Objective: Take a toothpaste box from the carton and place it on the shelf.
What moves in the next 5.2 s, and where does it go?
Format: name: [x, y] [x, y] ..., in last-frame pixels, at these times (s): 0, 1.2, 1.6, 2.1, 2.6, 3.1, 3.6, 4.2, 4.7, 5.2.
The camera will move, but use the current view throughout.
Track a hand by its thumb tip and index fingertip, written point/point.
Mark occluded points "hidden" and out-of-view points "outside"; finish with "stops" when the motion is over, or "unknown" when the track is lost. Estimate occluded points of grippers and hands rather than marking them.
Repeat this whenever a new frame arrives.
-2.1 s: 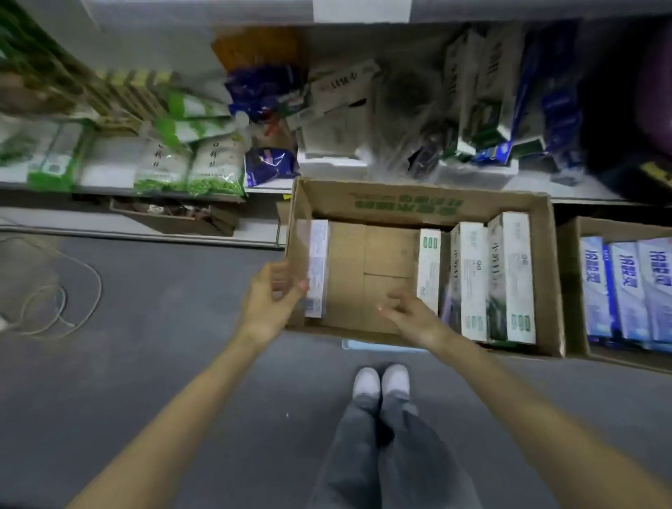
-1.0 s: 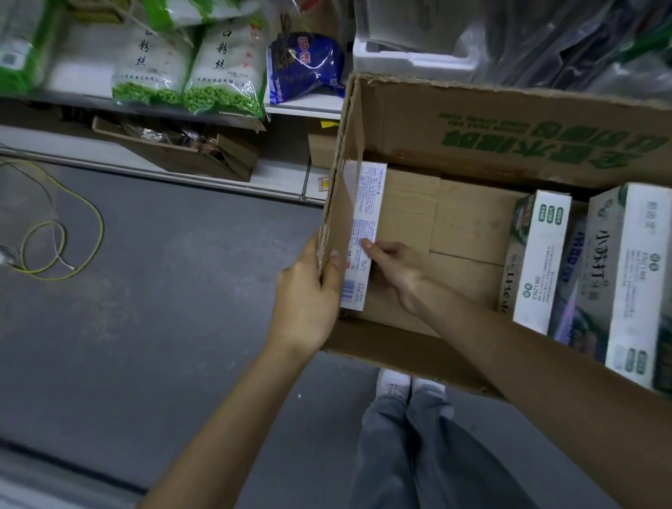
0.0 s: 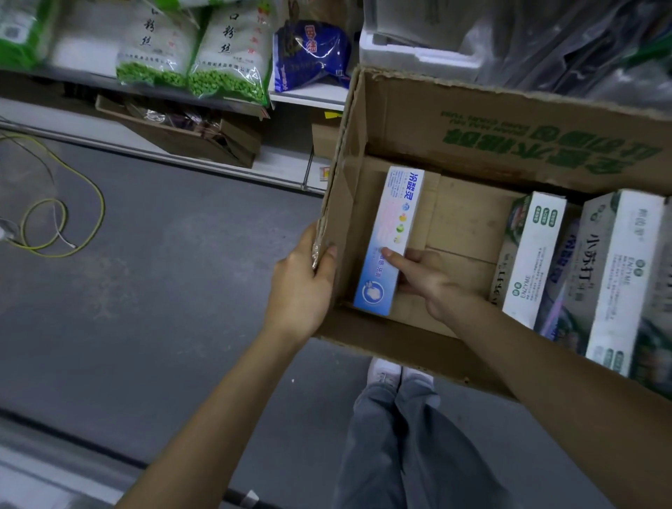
light blue toothpaste box: [390, 240] outside outside outside outside outside outside outside hidden hidden
white and green toothpaste box: [617, 279] [617, 279] [617, 279] [614, 290] [587, 284] [563, 282] [567, 283] [560, 280] [599, 265] hidden
left hand: [328, 243]/[326, 217] outside outside [646, 303]/[592, 289] [605, 299]/[579, 287] [557, 294]/[551, 297] [564, 298]/[541, 286] [565, 286]/[530, 280] [623, 277]/[585, 266] unknown
right hand: [382, 251]/[384, 257] outside outside outside outside outside outside outside outside unknown

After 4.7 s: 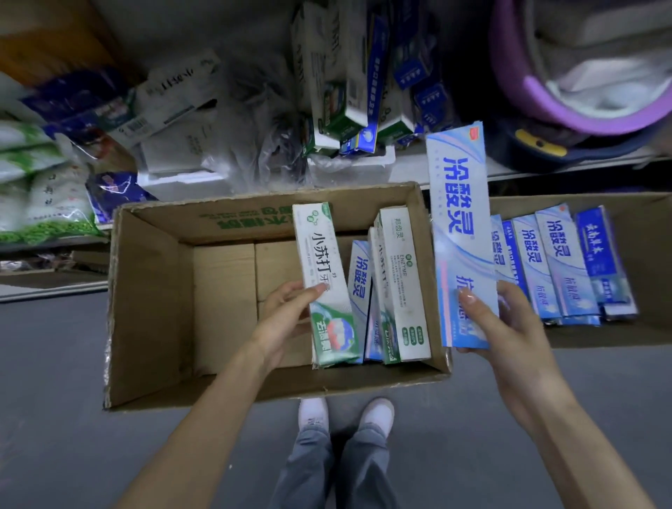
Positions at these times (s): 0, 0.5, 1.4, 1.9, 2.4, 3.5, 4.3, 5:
light blue toothpaste box: [462, 235] [436, 164] hidden hidden hidden hidden hidden hidden
white and green toothpaste box: [326, 283] [386, 251] hidden hidden hidden hidden hidden hidden
left hand: [326, 289]/[320, 286] [467, 338]/[467, 302] unknown
right hand: [457, 291]/[464, 284] [594, 319]/[544, 267] unknown

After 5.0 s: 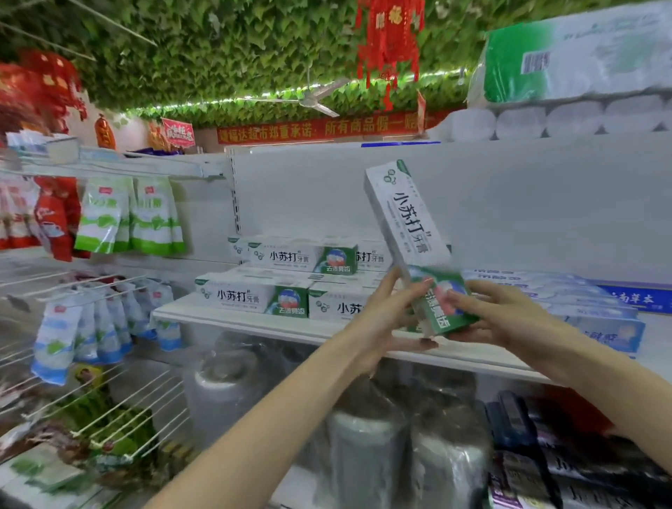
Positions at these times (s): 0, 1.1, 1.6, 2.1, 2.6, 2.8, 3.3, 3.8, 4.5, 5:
white and green toothpaste box: [419, 248] [415, 266] stops
left hand: [436, 282]/[427, 265] [360, 253]/[357, 244] [382, 265]/[386, 245] [351, 383]/[359, 338] outside outside outside outside outside outside
right hand: [448, 295]/[434, 295] [455, 268]/[465, 249] [434, 290]/[445, 256] [386, 399]/[401, 339] outside/[377, 500] outside outside outside outside outside

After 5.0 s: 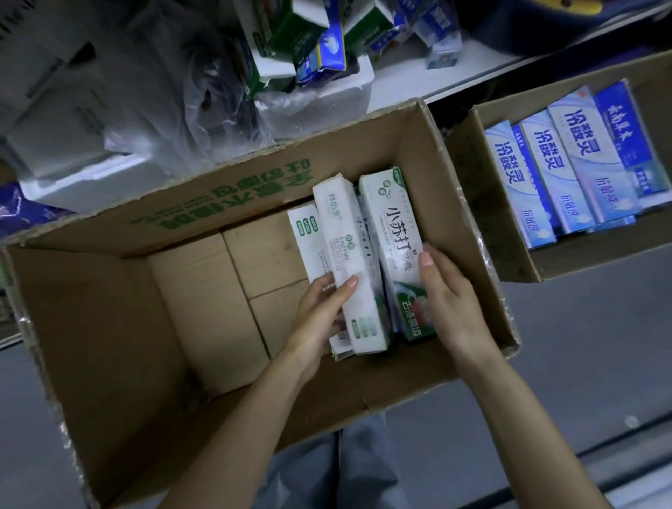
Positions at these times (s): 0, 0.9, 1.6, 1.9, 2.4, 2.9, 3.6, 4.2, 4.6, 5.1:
white and green toothpaste box: [351, 264] [333, 273] [281, 293] [231, 320] hidden hidden hidden hidden hidden hidden
white and green toothpaste box: [399, 252] [375, 262] [326, 268] [288, 290] hidden hidden hidden hidden hidden hidden
left hand: [358, 279]/[351, 272] [373, 278]/[355, 275] [297, 301]/[315, 291] [247, 340]/[284, 319] unknown
right hand: [417, 250]/[409, 239] [383, 275]/[385, 269] [321, 312]/[336, 266] [294, 390]/[301, 308] unknown

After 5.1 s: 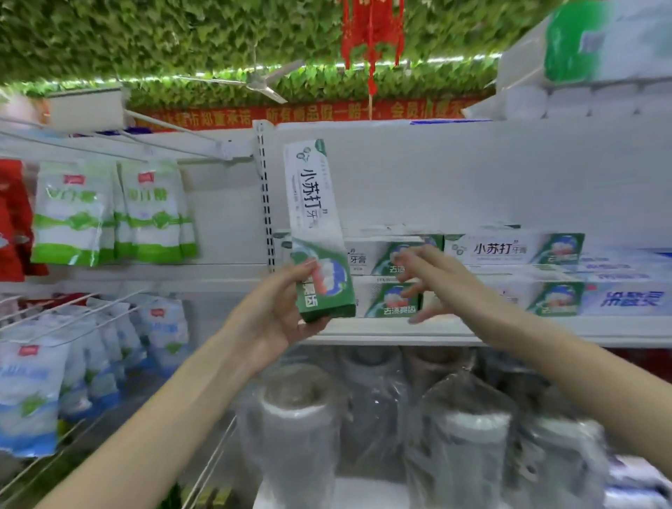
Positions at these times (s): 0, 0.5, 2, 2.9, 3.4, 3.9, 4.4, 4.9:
white and green toothpaste box: [318, 229] [531, 177] [498, 254] stops
left hand: [321, 268]/[331, 268] [515, 227]/[507, 226] [443, 268]/[416, 231] outside outside outside outside outside
right hand: [396, 252]/[391, 258] [559, 250]/[539, 236] [549, 268]/[560, 232] outside outside outside outside outside

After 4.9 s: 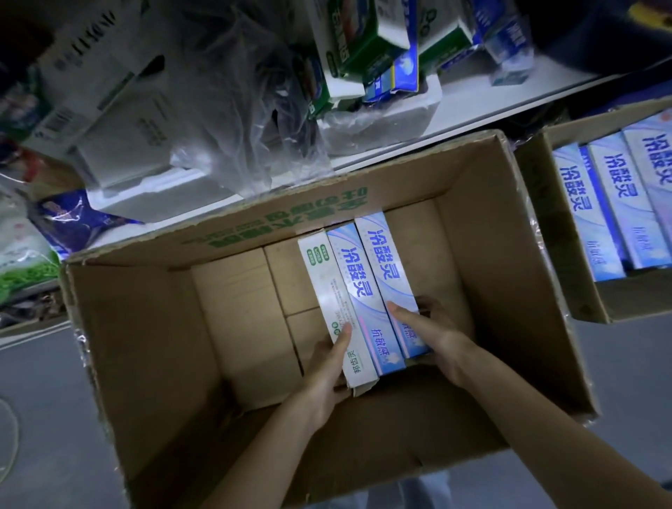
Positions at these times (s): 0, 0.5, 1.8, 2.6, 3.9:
white and green toothpaste box: [337, 310] [330, 306] [346, 389] hidden hidden
light blue toothpaste box: [393, 284] [390, 282] [439, 320] hidden hidden
left hand: [353, 318]/[356, 331] [345, 329]/[341, 331] [375, 397]/[370, 367] unknown
right hand: [380, 304]/[397, 305] [382, 311]/[388, 312] [435, 407]/[425, 380] unknown

